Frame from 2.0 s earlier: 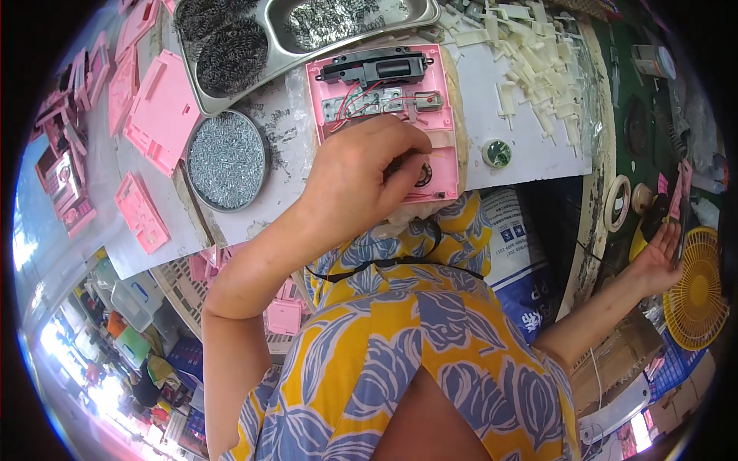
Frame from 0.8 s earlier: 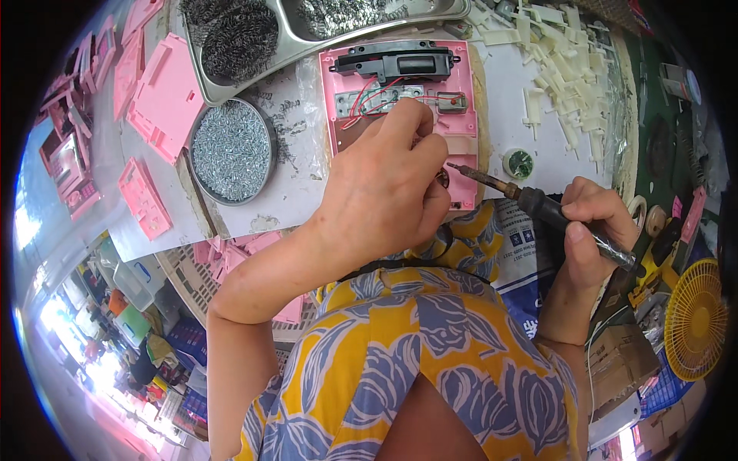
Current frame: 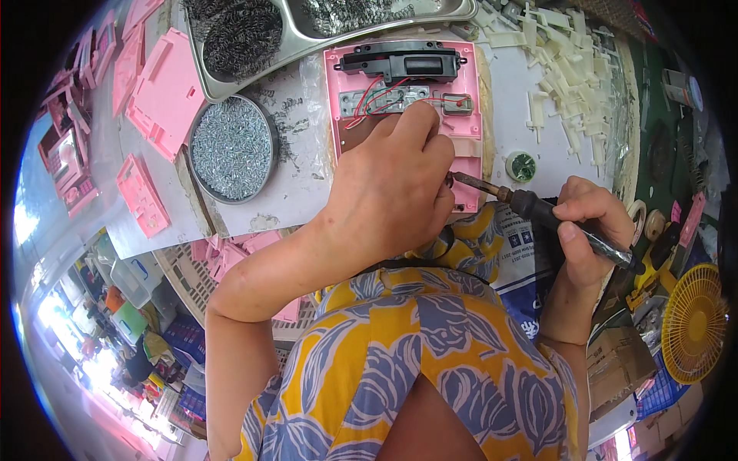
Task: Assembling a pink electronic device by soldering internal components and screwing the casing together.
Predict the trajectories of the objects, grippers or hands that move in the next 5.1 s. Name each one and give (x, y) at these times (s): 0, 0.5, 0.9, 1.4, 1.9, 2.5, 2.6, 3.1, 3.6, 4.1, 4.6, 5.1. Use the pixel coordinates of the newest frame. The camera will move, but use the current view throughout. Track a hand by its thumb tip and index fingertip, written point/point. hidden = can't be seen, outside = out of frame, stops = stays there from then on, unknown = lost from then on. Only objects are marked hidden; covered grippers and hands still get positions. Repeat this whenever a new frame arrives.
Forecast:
black-handled soldering iron: (533, 207) (532, 207) (610, 217) (713, 250) (700, 185) stops
thin red wire: (374, 91) (374, 91) (374, 91) (374, 91) (374, 91) (374, 91) hidden hidden hidden hidden hidden (399, 88)
left hand: (429, 180)/(434, 162) (429, 181)/(435, 163) (431, 180)/(434, 163) (421, 175)/(420, 162) (424, 183)/(426, 165) (410, 164)/(426, 142) (412, 149)/(433, 126) (426, 122)/(441, 105) (403, 115)/(421, 96) (413, 122)/(444, 102) (402, 127)/(427, 107) (386, 99)/(381, 88)
right hand: (560, 227)/(561, 210) (557, 228)/(558, 210) (641, 250)/(641, 229) (708, 279)/(709, 275) (693, 234)/(689, 210) (455, 202)/(456, 166) (458, 205)/(463, 170) (479, 107)/(493, 100) (469, 104)/(491, 107) (476, 101)/(491, 103) (475, 105)/(486, 111) (502, 112)/(501, 110)

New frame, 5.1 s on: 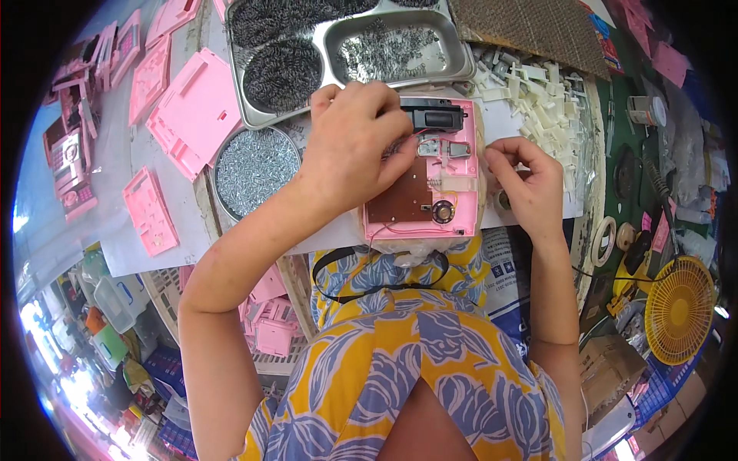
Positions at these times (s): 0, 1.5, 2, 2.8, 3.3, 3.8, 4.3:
black-handled soldering iron: (663, 192) (663, 192) (663, 192) (663, 192) (663, 192) (633, 210) (528, 169)
left hand: (403, 144)/(401, 135) (401, 143)/(396, 137) (405, 150)/(403, 142) (408, 146)/(403, 137) (411, 137)/(405, 135) stops
right hand: (491, 154)/(490, 153) (580, 135)/(575, 128) (577, 170)/(578, 159) (611, 200)/(611, 188) (683, 230)/(678, 228) (658, 249)/(653, 221) (524, 185)/(529, 166)

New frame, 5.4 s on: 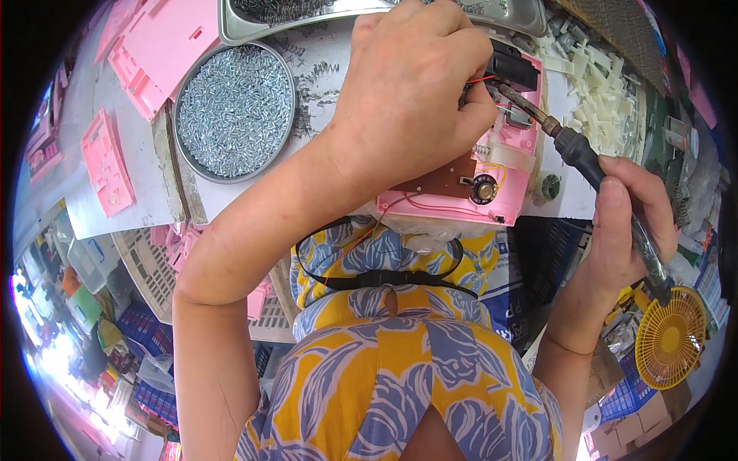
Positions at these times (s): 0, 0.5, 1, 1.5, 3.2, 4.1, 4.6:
black-handled soldering iron: (581, 157) (663, 237) (677, 285) (673, 234) hidden hidden hidden
thin red wire: hidden (473, 81) (448, 74) (457, 78) hidden hidden hidden
right hand: (599, 182)/(610, 159) (678, 280)/(678, 258) (681, 307)/(677, 304) (670, 260)/(666, 239) (529, 94)/(544, 102) (535, 100)/(535, 115) (675, 128)/(672, 125)

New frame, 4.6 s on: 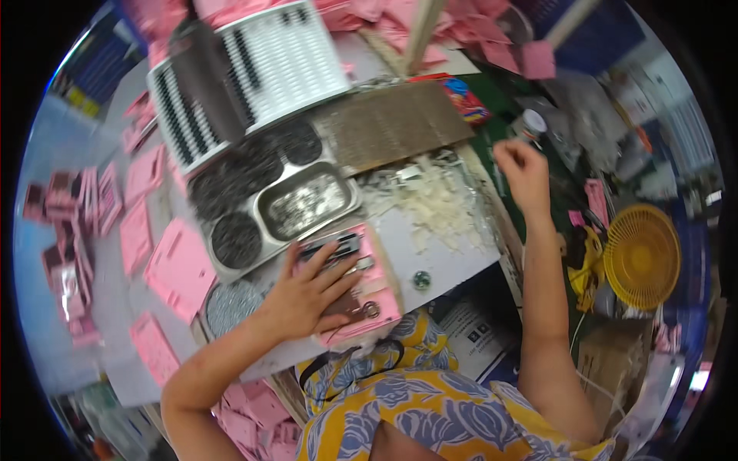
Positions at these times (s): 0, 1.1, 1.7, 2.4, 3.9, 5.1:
pink plastic back cover: hidden hidden hidden hidden (461, 153) (348, 284)
left hand: (349, 323)/(360, 274) (372, 303)/(386, 265) (373, 309)/(385, 271) (381, 296)/(391, 254) (354, 316)/(367, 268) (338, 323)/(304, 287)
right hand: (500, 153)/(500, 152) (381, 93)/(383, 83) (416, 137)/(403, 131) (464, 176)/(447, 166) (503, 195)/(486, 185) (386, 294)/(376, 256)

